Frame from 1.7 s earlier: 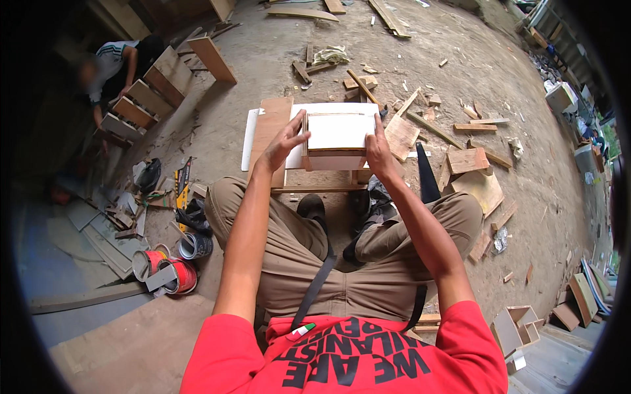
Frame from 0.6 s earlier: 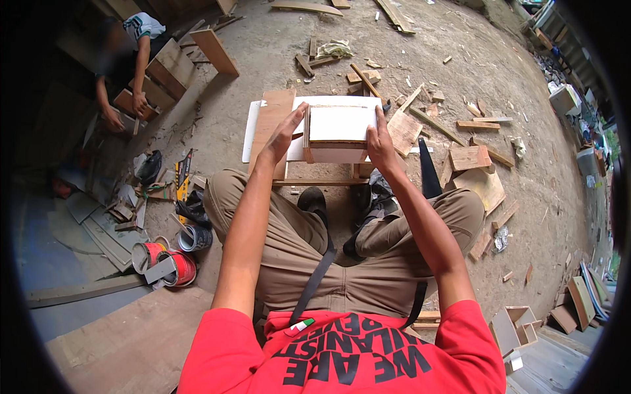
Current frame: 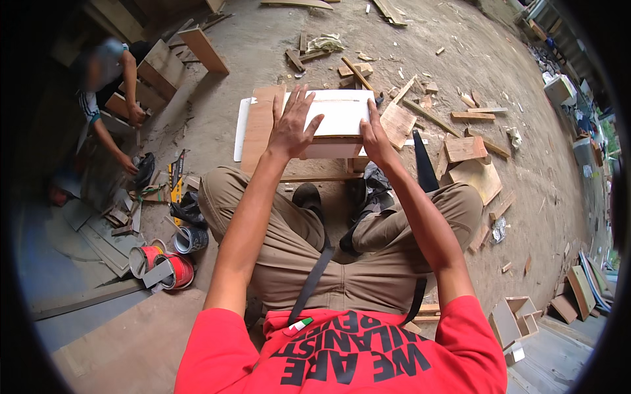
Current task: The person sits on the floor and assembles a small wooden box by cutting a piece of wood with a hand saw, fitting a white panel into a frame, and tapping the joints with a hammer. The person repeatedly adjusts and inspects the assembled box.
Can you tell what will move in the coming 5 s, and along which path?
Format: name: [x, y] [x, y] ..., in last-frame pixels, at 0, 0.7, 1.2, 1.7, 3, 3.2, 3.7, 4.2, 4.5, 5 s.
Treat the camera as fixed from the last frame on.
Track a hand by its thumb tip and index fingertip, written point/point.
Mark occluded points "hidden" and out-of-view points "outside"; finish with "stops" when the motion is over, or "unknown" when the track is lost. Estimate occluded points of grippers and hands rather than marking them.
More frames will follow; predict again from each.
left hand: [324, 117]/[314, 94] [342, 143]/[351, 116] [342, 141]/[353, 118] [342, 142]/[352, 120] [309, 116]/[293, 105] [306, 111]/[302, 103] [312, 114]/[306, 103] [305, 95]/[283, 88] [343, 142]/[346, 91] [354, 143]/[352, 99]
right hand: [365, 119]/[373, 99] [352, 123]/[361, 102] [424, 212]/[428, 210] [419, 212]/[420, 212] [364, 113]/[366, 100] [366, 112]/[369, 101] [368, 112]/[373, 98] [355, 115]/[368, 100] [357, 118]/[369, 104] [363, 120]/[366, 106]

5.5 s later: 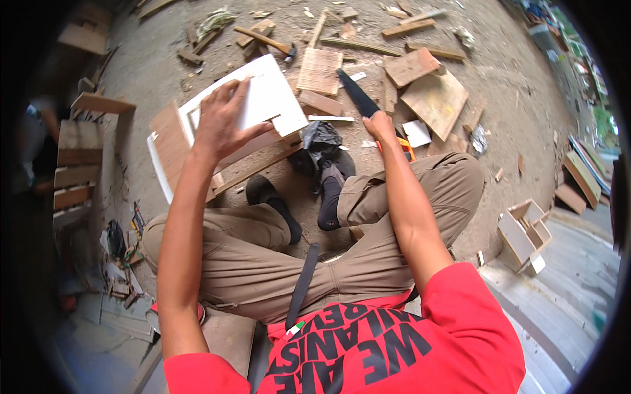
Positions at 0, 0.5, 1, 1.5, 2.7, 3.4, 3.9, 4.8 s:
hand saw with orange handle: [372, 109] [374, 118] [370, 113] [334, 102] [250, 158] [250, 161] [248, 174] [253, 170]
small white panel: [243, 106] [239, 105] [240, 105] [237, 109] [231, 111] [230, 110] [229, 113] [229, 115]
left hand: [269, 127]/[246, 79] [268, 128]/[244, 79] [267, 129]/[235, 74] [262, 127]/[250, 91] [258, 123]/[255, 100] stops
right hand: [363, 119]/[373, 121] [382, 152]/[385, 150] [365, 131]/[365, 139] [352, 109]/[353, 119] [277, 203]/[293, 195] [281, 203]/[295, 197] [282, 213]/[297, 206] [290, 211]/[303, 208]

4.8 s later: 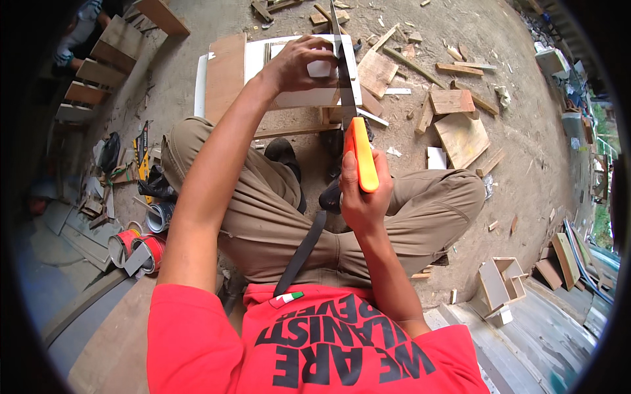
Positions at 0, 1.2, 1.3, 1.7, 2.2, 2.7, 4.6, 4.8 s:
hand saw with orange handle: [348, 93] [349, 102] [350, 98] [348, 103] [350, 102] [370, 107] [381, 65] [380, 66]
small white panel: [307, 61] [307, 60] [308, 59] [306, 60] [307, 60] [316, 56] [323, 58] [322, 58]
left hand: [330, 79]/[337, 61] [331, 76]/[337, 61] [331, 77]/[337, 62] [330, 76]/[336, 61] [331, 77]/[337, 63] [328, 72]/[335, 47] [295, 82]/[286, 44] [299, 86]/[281, 39]
right hand: [342, 156]/[351, 161] [347, 167]/[356, 172] [349, 163]/[357, 169] [349, 167]/[357, 170] [351, 168]/[357, 170] [368, 179]/[372, 182] [366, 70]/[374, 73] [367, 70]/[375, 73]

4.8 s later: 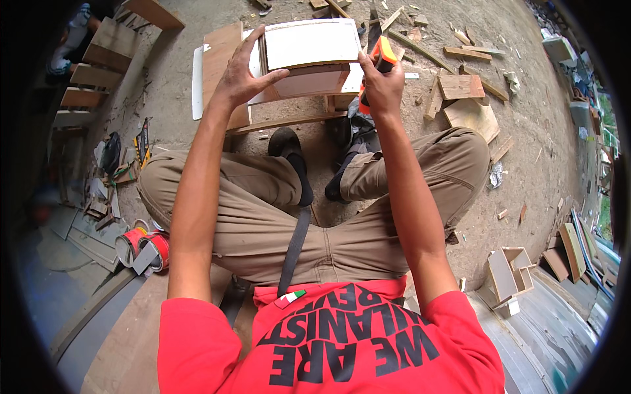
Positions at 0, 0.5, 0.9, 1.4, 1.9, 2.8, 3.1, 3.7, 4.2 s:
hand saw with orange handle: [376, 49] [378, 49] [375, 47] [378, 45] [378, 45] [374, 49] [373, 49] [400, 41] [356, 75]
left hand: [288, 77]/[265, 28] [244, 45]/[251, 23] [240, 45]/[256, 25] [244, 39]/[251, 25] [295, 66]/[268, 27] [328, 35]/[323, 19] [330, 58]/[328, 22] [323, 63]/[327, 27] [328, 64]/[328, 38]
right hand: [361, 55]/[371, 57] [362, 55]/[373, 58] [366, 54]/[376, 59] [374, 54]/[385, 58] [372, 54]/[384, 58] [359, 56]/[372, 59] [356, 56]/[368, 59] [380, 64]/[391, 67] [349, 122]/[360, 122]

